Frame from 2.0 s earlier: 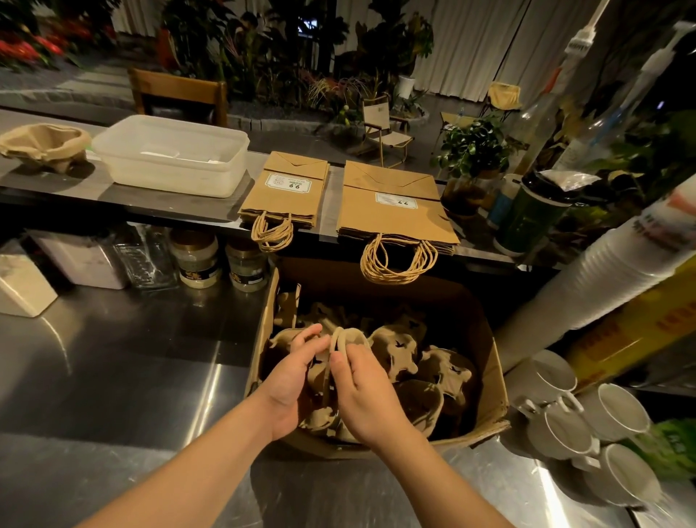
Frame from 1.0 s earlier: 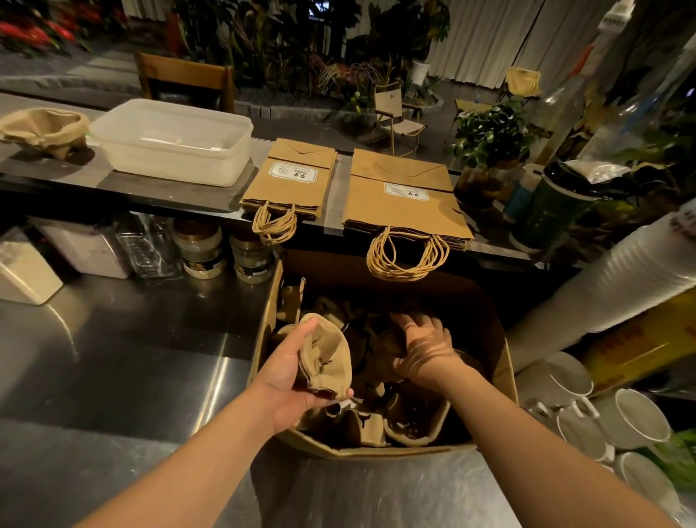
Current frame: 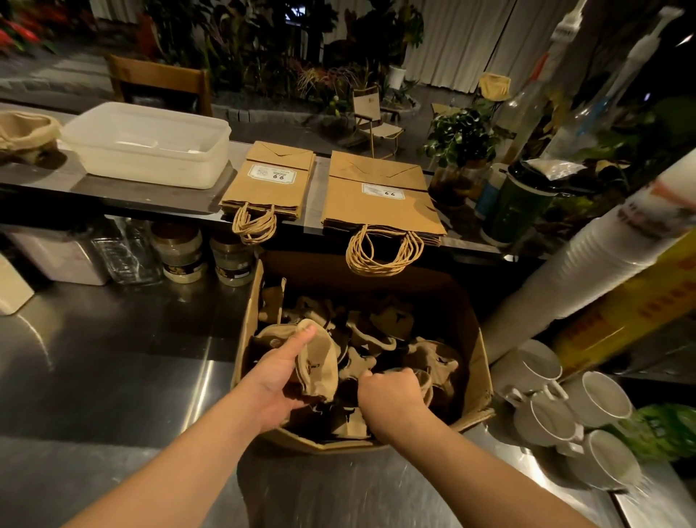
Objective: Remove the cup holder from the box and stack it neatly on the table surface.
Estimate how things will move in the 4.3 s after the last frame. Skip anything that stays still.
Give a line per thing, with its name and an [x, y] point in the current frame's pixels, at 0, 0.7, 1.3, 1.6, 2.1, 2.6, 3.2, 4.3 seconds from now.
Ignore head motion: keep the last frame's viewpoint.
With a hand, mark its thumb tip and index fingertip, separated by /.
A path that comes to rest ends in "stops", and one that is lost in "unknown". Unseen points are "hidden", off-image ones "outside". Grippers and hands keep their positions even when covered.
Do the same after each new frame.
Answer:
stack of brown pulp cup holders: [315, 360] [315, 354] [312, 356] [311, 356] [313, 354] [318, 345] [317, 344] [321, 353]
brown pulp cup holder: [411, 388] [387, 391] [345, 324] [305, 335] [308, 335] hidden hidden hidden
brown pulp cup holder: [433, 364] [433, 364] [433, 364] [433, 364] [433, 364] [416, 358] [411, 363] [352, 334]
left hand: [317, 330]/[316, 342] [310, 322]/[317, 336] [299, 322]/[330, 340] [299, 317]/[334, 342] [309, 319]/[337, 344] [306, 322]/[317, 330] [302, 319]/[319, 330] [311, 317]/[326, 337]
right hand: [380, 402]/[377, 383] [369, 385]/[378, 383] [364, 356]/[359, 346] [345, 382]/[333, 368] [321, 383]/[311, 373] [390, 345]/[399, 322] [390, 355]/[392, 326] [381, 363]/[377, 340]

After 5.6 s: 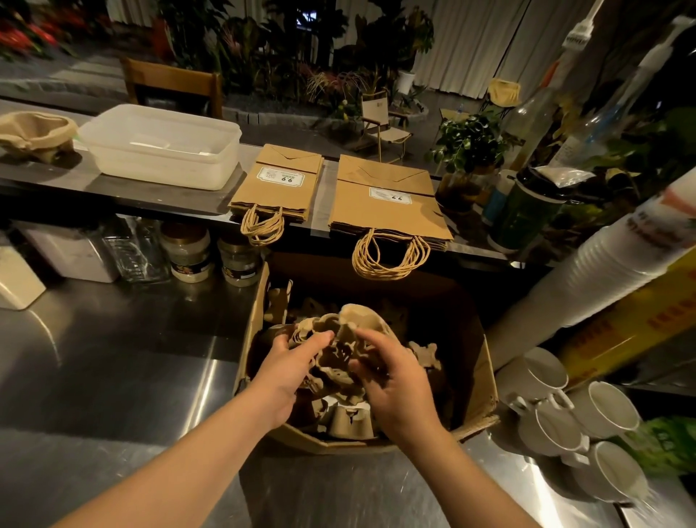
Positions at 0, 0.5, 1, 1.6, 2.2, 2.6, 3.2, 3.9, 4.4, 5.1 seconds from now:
stack of brown pulp cup holders: [322, 351] [330, 343] [325, 350] [314, 345] [315, 352] [317, 357] [319, 357] [316, 351] [307, 363] [315, 370]
brown pulp cup holder: [362, 336] [346, 334] hidden hidden hidden hidden hidden hidden hidden hidden
brown pulp cup holder: [426, 365] [426, 365] [426, 365] [426, 365] [411, 365] [405, 362] [366, 337] [391, 339] [360, 364] [341, 369]
left hand: [330, 332]/[308, 326] [325, 316]/[324, 324] [322, 327]/[327, 332] [316, 320]/[307, 319] [313, 327]/[315, 332] [314, 324]/[316, 333] [323, 313]/[327, 338] [321, 328]/[323, 308] [333, 321]/[337, 324] [349, 328]/[333, 315]
right hand: [353, 365]/[351, 325] [330, 373]/[327, 329] [354, 351]/[360, 326] [383, 414]/[390, 352] [407, 404]/[398, 356] [391, 385]/[407, 336] [343, 384]/[347, 347] [402, 339]/[397, 326] [355, 346]/[350, 345] [338, 346]/[316, 314]

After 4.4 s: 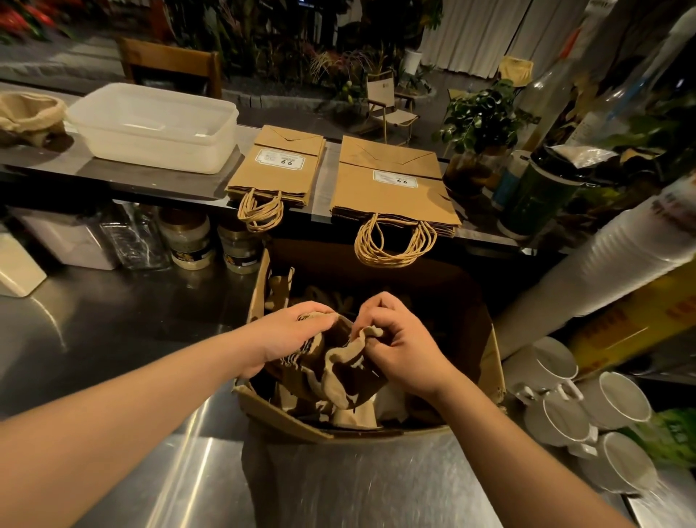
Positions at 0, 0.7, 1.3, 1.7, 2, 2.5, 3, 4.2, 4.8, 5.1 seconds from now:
stack of brown pulp cup holders: [308, 354] [315, 361] [324, 335] [302, 311] [300, 311] [301, 312] [302, 311] [322, 346] [327, 342] [330, 350]
brown pulp cup holder: [353, 370] [337, 370] [325, 336] hidden hidden hidden hidden hidden hidden hidden
brown pulp cup holder: [353, 414] [353, 414] [353, 414] [353, 414] [330, 396] [316, 387] [311, 381] [383, 372] [387, 377] [391, 361]
left hand: [334, 311]/[338, 313] [350, 318]/[335, 304] [341, 312]/[336, 289] [301, 292]/[296, 272] [295, 291]/[296, 269] [292, 289]/[295, 271] [294, 288]/[296, 271] [331, 318]/[331, 302] [330, 321]/[324, 298] [339, 321]/[335, 307]
right hand: [357, 336]/[352, 336] [339, 336]/[316, 303] [341, 320]/[348, 276] [344, 391]/[337, 372] [326, 408]/[323, 379] [320, 390]/[315, 352] [327, 388]/[316, 357] [363, 343]/[367, 359] [385, 333]/[384, 343] [396, 311]/[386, 325]

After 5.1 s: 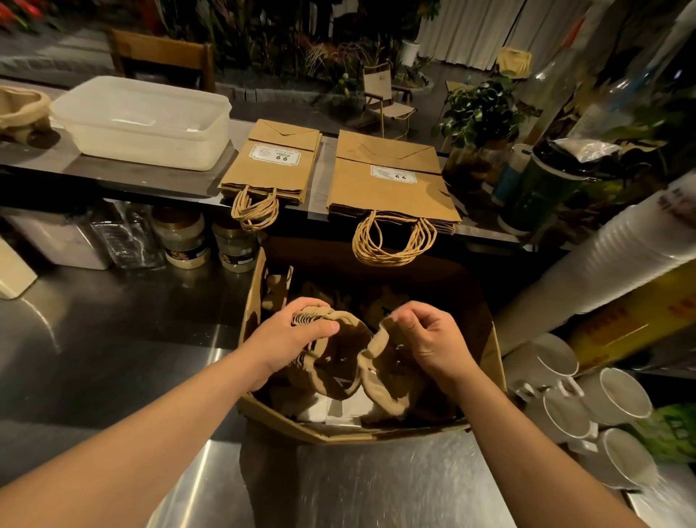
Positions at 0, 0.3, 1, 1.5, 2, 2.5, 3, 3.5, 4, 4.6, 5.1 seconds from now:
stack of brown pulp cup holders: [328, 352] [319, 356] [335, 368] [304, 321] [283, 294] [280, 294] [287, 298] [306, 346] [305, 359] [303, 341] [311, 352]
brown pulp cup holder: [391, 367] [363, 367] [347, 377] hidden hidden hidden hidden hidden hidden hidden hidden
brown pulp cup holder: hidden hidden hidden [350, 351] [341, 343] [334, 341] [342, 339] [371, 314] [369, 329] [392, 320] [354, 326]
left hand: [338, 322]/[333, 307] [347, 319]/[345, 317] [351, 358]/[349, 322] [300, 308]/[304, 287] [265, 278]/[281, 266] [261, 276]/[286, 264] [271, 275]/[284, 268] [314, 294]/[317, 317] [319, 305]/[318, 336] [314, 310]/[310, 315] [325, 301]/[326, 331]
right hand: [396, 311]/[385, 325] [353, 310]/[358, 317] [338, 318]/[338, 320] [398, 305]/[395, 308] [336, 316]/[371, 317] [331, 323]/[360, 319] [362, 334]/[363, 335] [382, 345]/[382, 329] [367, 361]/[364, 336] [394, 357]/[387, 318] [365, 378]/[357, 331]

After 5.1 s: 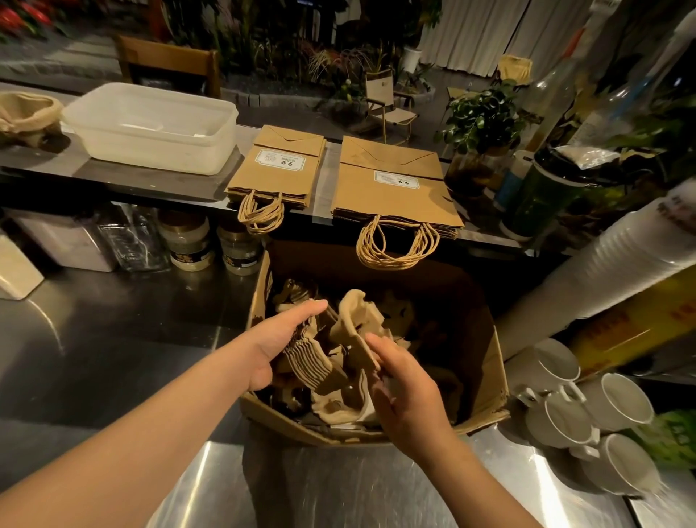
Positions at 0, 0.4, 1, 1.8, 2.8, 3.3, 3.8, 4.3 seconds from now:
stack of brown pulp cup holders: [315, 354] [314, 356] [318, 352] [288, 304] [287, 302] [290, 304] [301, 329] [308, 339]
brown pulp cup holder: [359, 328] [344, 328] [329, 345] hidden hidden hidden hidden hidden
brown pulp cup holder: hidden hidden hidden [283, 379] [284, 380] [293, 370] [375, 313] [330, 325]
left hand: [330, 304]/[330, 333] [324, 294]/[333, 327] [316, 290]/[336, 332] [267, 273]/[297, 274] [262, 271]/[295, 272] [263, 267]/[291, 277] [297, 283]/[309, 311] [308, 290]/[318, 322]
right hand: [368, 380]/[361, 333] [362, 382]/[345, 349] [338, 373]/[348, 355] [321, 378]/[325, 341] [298, 381]/[305, 365] [319, 374]/[311, 362] [396, 335]/[394, 327] [360, 357]/[355, 335]

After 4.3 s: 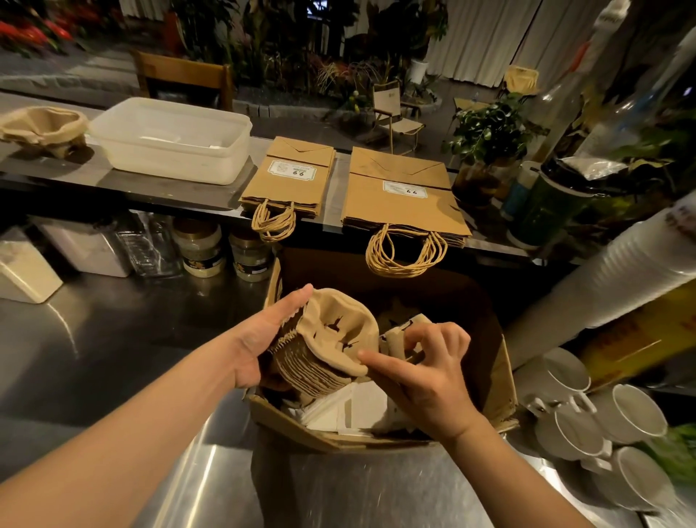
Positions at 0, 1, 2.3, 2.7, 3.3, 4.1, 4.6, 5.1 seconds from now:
stack of brown pulp cup holders: [319, 344] [329, 361] [285, 288] [282, 286] [284, 285] [283, 287] stops
brown pulp cup holder: [340, 331] [355, 370] hidden hidden hidden hidden hidden hidden
brown pulp cup holder: hidden hidden [291, 378] [291, 378] [291, 378] [304, 386] [303, 388] [310, 384]
left hand: [319, 296]/[327, 328] [361, 320]/[358, 319] [255, 252]/[289, 261] [251, 254]/[285, 259] [253, 254]/[287, 255] [256, 258]/[288, 257] [253, 258]/[286, 257] [253, 258]/[283, 260]
right hand: [369, 363]/[365, 340] [360, 296]/[358, 316] [318, 315]/[326, 322] [309, 316]/[325, 331] [335, 350]/[324, 327] [308, 361]/[328, 319] [313, 370]/[317, 331] [332, 375]/[329, 351]

